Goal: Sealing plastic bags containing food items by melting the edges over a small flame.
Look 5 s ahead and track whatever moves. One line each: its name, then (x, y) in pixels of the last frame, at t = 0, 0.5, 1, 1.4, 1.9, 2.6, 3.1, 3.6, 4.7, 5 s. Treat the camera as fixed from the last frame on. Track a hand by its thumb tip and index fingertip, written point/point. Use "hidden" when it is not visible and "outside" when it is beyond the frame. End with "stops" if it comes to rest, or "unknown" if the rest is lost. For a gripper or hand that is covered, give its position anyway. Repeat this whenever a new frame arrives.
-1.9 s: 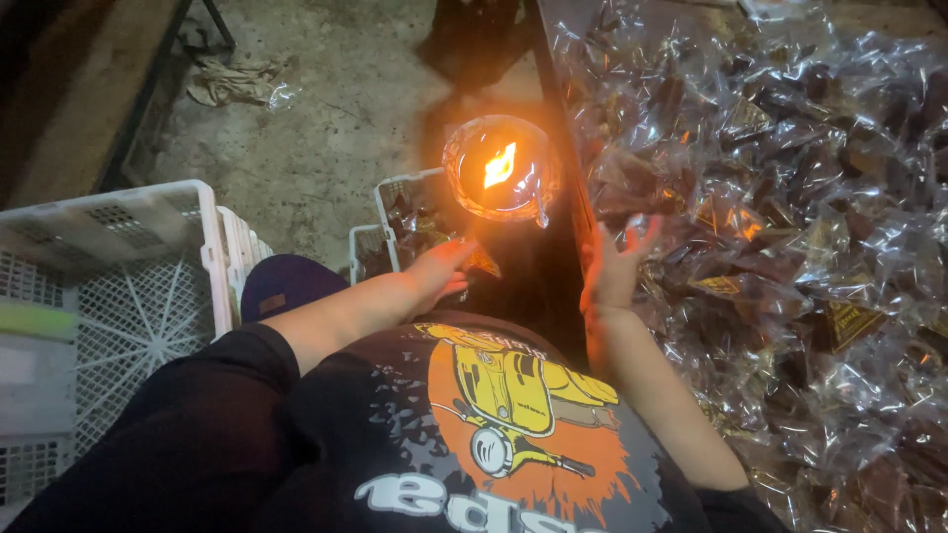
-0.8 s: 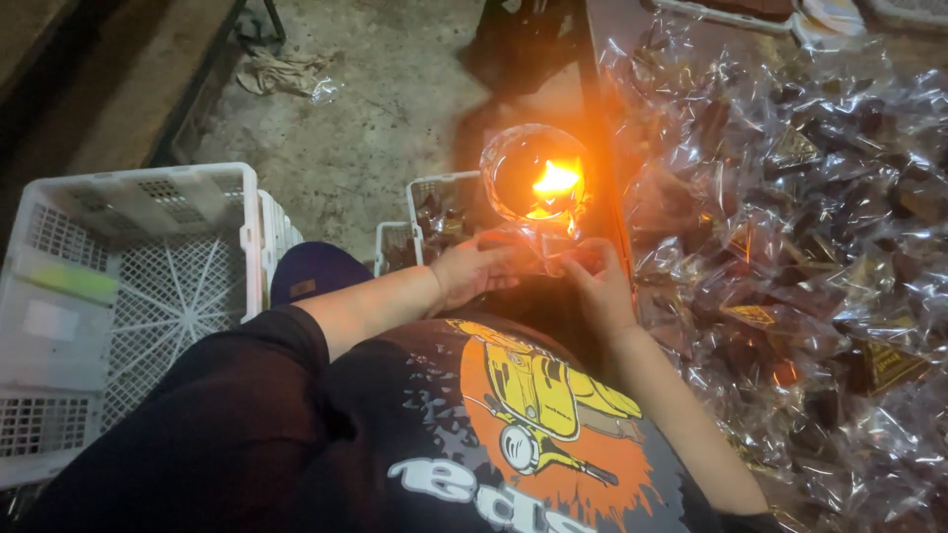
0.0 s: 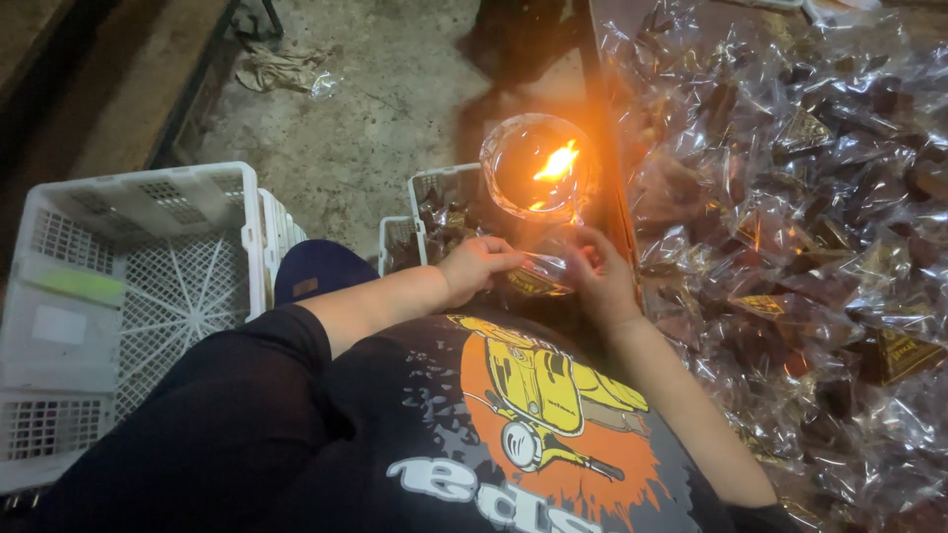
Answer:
clear plastic snack bag with yellow label: (539, 269) (528, 266) (541, 258) (538, 251) (522, 215) (536, 268) hidden hidden hidden hidden
clear plastic snack bag with yellow label: hidden hidden hidden hidden hidden hidden (669, 229) (688, 220) (533, 268) (521, 262)
left hand: (524, 257)/(514, 261) (521, 245)/(514, 249) (543, 296)/(529, 265) (535, 267)/(533, 275) (526, 217)/(529, 241) (539, 262)/(535, 235) (501, 243)/(489, 243) (521, 267)/(519, 244) (525, 257)/(516, 252) (507, 241)/(499, 245)
right hand: (573, 252)/(575, 228) (535, 269)/(545, 257) (566, 252)/(577, 238) (599, 230)/(593, 222) (581, 236)/(578, 229) (527, 264)/(538, 292) (638, 238)/(651, 231) (653, 229)/(674, 229) (549, 254)/(567, 227) (519, 271)/(529, 267)

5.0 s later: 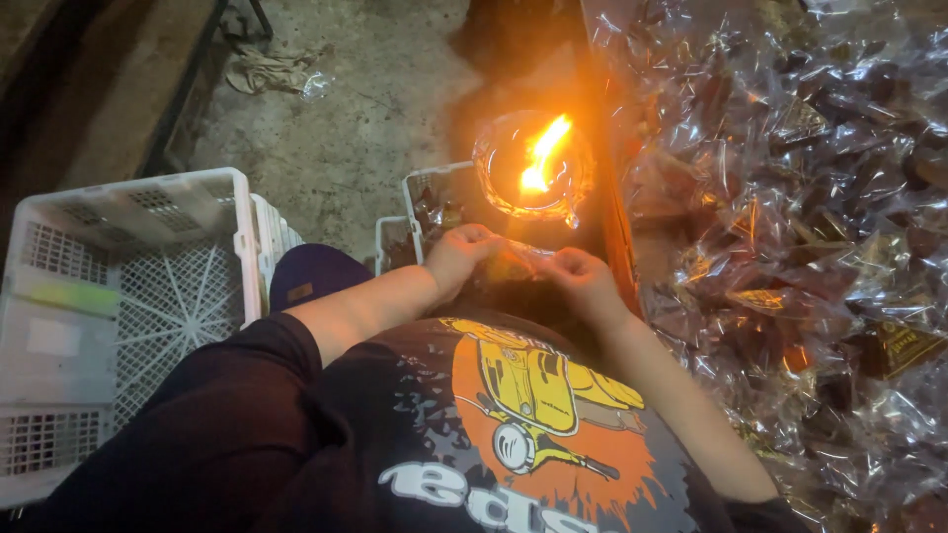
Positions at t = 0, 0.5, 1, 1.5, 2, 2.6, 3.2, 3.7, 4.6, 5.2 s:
clear plastic snack bag with yellow label: (518, 262) (536, 260) (524, 247) (522, 228) (529, 267) hidden hidden hidden hidden hidden
clear plastic snack bag with yellow label: hidden hidden hidden hidden hidden hidden hidden hidden (695, 194) (599, 233)
left hand: (505, 242)/(497, 246) (532, 294)/(525, 273) (528, 251)/(525, 267) (530, 229)/(528, 250) (528, 258)/(527, 237) (503, 264)/(494, 258) (503, 265)/(496, 261) (507, 256)/(503, 254) (502, 261)/(498, 258) (513, 253)/(513, 229)
right hand: (517, 272)/(527, 268) (581, 243)/(580, 244) (619, 227)/(611, 226) (589, 231)/(578, 227) (516, 270)/(516, 281) (645, 222)/(681, 190) (668, 215)/(673, 234) (666, 217)/(678, 221) (661, 218)/(698, 209) (594, 231)/(568, 252)

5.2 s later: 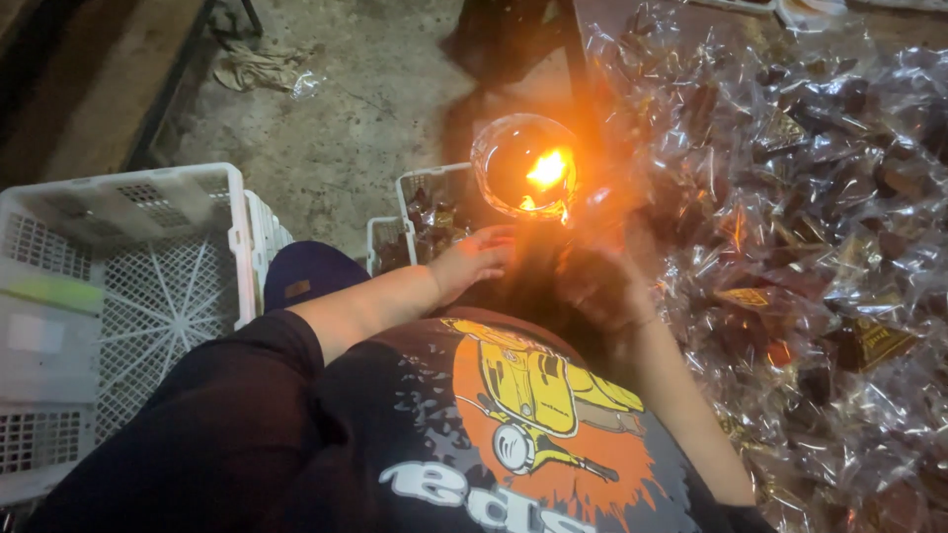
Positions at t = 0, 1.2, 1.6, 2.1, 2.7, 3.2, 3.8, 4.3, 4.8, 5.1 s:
clear plastic snack bag with yellow label: (595, 230) (503, 236) (503, 243) (512, 245) (496, 239) (505, 246) (504, 239) (526, 245) (523, 270) (514, 255)
left hand: (511, 249)/(510, 226) (477, 217)/(471, 217) (513, 234)/(508, 229) (490, 223)/(511, 233) (495, 234)/(504, 235) (509, 257)/(504, 240) (536, 264)/(537, 259) (546, 259)/(542, 276) (530, 261)/(536, 239) (504, 252)/(506, 236)
right hand: (590, 227)/(565, 248) (518, 269)/(534, 231) (518, 282)/(516, 234) (529, 278)/(534, 249) (520, 272)/(525, 243) (518, 279)/(538, 238) (527, 283)/(521, 244) (528, 262)/(535, 271) (536, 260)/(530, 275) (551, 251)/(555, 252)

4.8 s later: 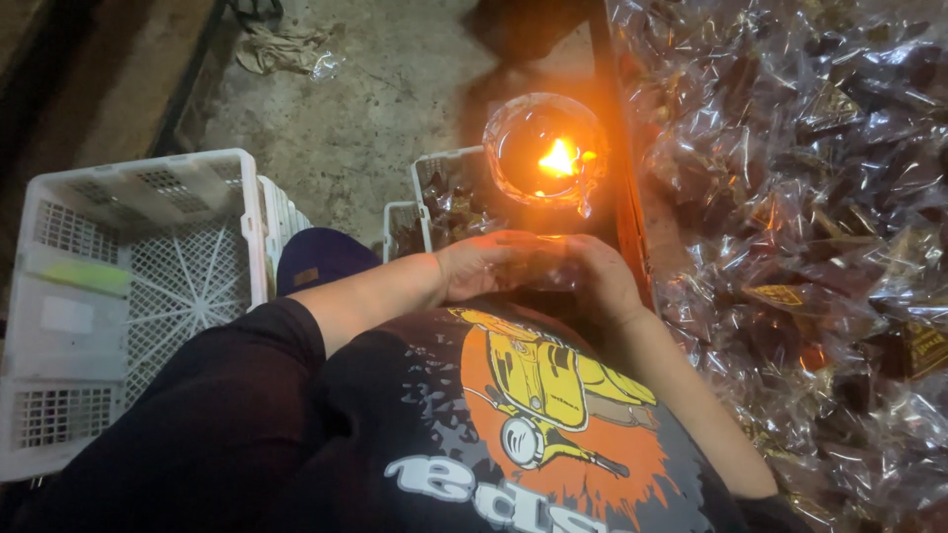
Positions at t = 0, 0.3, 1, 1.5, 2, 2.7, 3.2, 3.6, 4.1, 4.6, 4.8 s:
clear plastic snack bag with yellow label: (533, 262) (527, 244) (521, 249) (539, 268) (536, 268) (535, 217) (558, 231) (526, 254) hidden hidden hidden
clear plastic snack bag with yellow label: hidden hidden hidden hidden hidden hidden hidden hidden (750, 236) (587, 225) (528, 244)
left hand: (542, 252)/(550, 228) (516, 241)/(520, 223) (507, 208)/(528, 230) (526, 250)/(518, 251) (547, 302)/(547, 265) (532, 214)/(539, 228) (551, 246)/(549, 254) (536, 241)/(536, 222) (510, 245)/(498, 235) (522, 238)/(519, 214) (531, 244)/(540, 223)
right hand: (545, 253)/(539, 268) (567, 240)/(570, 241) (546, 246)/(538, 252) (559, 248)/(594, 214) (555, 246)/(562, 264) (622, 222)/(619, 215) (587, 226)/(578, 226) (530, 266)/(530, 274) (703, 220)/(777, 213) (619, 247)/(625, 223) (562, 255)/(566, 245)

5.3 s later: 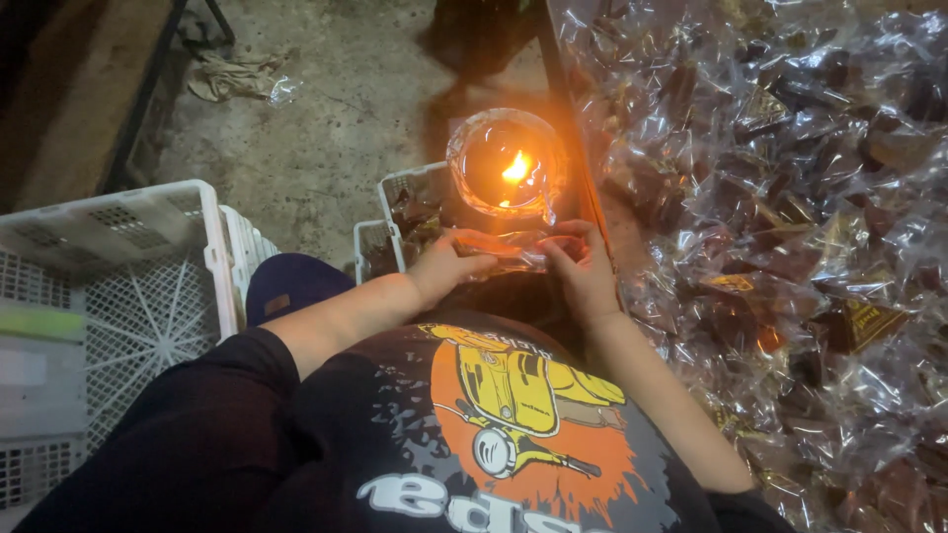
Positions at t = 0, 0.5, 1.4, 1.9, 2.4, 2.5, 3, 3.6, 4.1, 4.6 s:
clear plastic snack bag with yellow label: (504, 252) (501, 254) (514, 259) (503, 256) (512, 258) (509, 262) (509, 257) (520, 247) (517, 210) (520, 241)
left hand: (499, 260)/(488, 235) (488, 271)/(488, 232) (493, 255)/(489, 254) (480, 235)/(474, 236) (506, 295)/(503, 273) (508, 296)/(507, 274) (507, 297)/(499, 276) (515, 276)/(505, 279) (500, 205)/(504, 221) (525, 239)/(520, 259)
right hand: (537, 246)/(554, 228) (500, 274)/(512, 272) (543, 243)/(574, 199) (522, 253)/(529, 260) (555, 231)/(548, 231) (529, 254)/(523, 238) (597, 221)/(578, 210) (592, 223)/(577, 213) (575, 225)/(564, 218) (561, 233)/(545, 229)

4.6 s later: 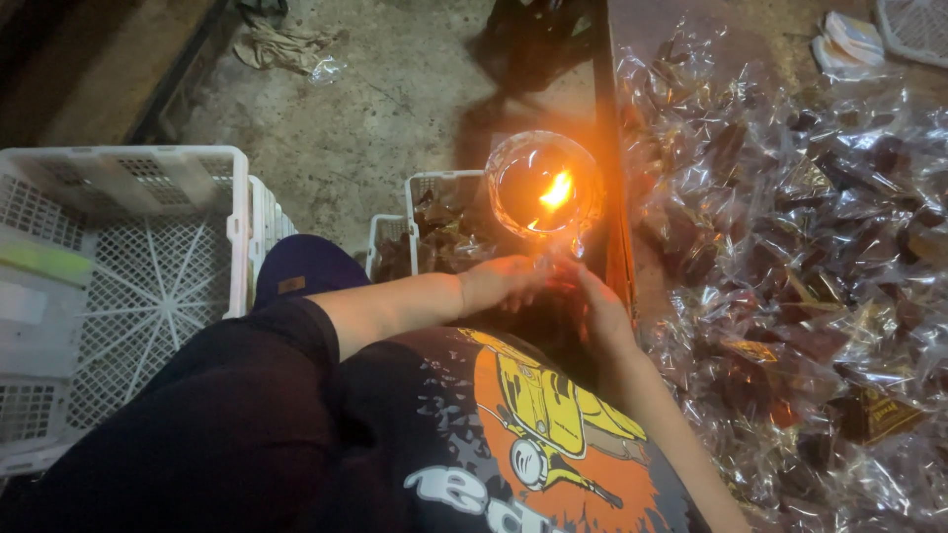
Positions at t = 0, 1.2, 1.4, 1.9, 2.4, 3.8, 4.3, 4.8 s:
clear plastic snack bag with yellow label: hidden hidden hidden (679, 226) (685, 237) (520, 270) (519, 276) (522, 288)
left hand: (552, 266)/(541, 284) (506, 280)/(498, 274) (506, 283)/(499, 278) (498, 283)/(492, 280) (500, 285)/(495, 281) (504, 264)/(502, 253) (510, 276)/(510, 245) (525, 320)/(533, 285)
right hand: (587, 266)/(570, 258) (572, 268)/(563, 274) (585, 265)/(581, 261) (655, 263)/(694, 253) (664, 252)/(708, 240) (536, 262)/(578, 219) (542, 260)/(542, 272) (564, 242)/(561, 251)

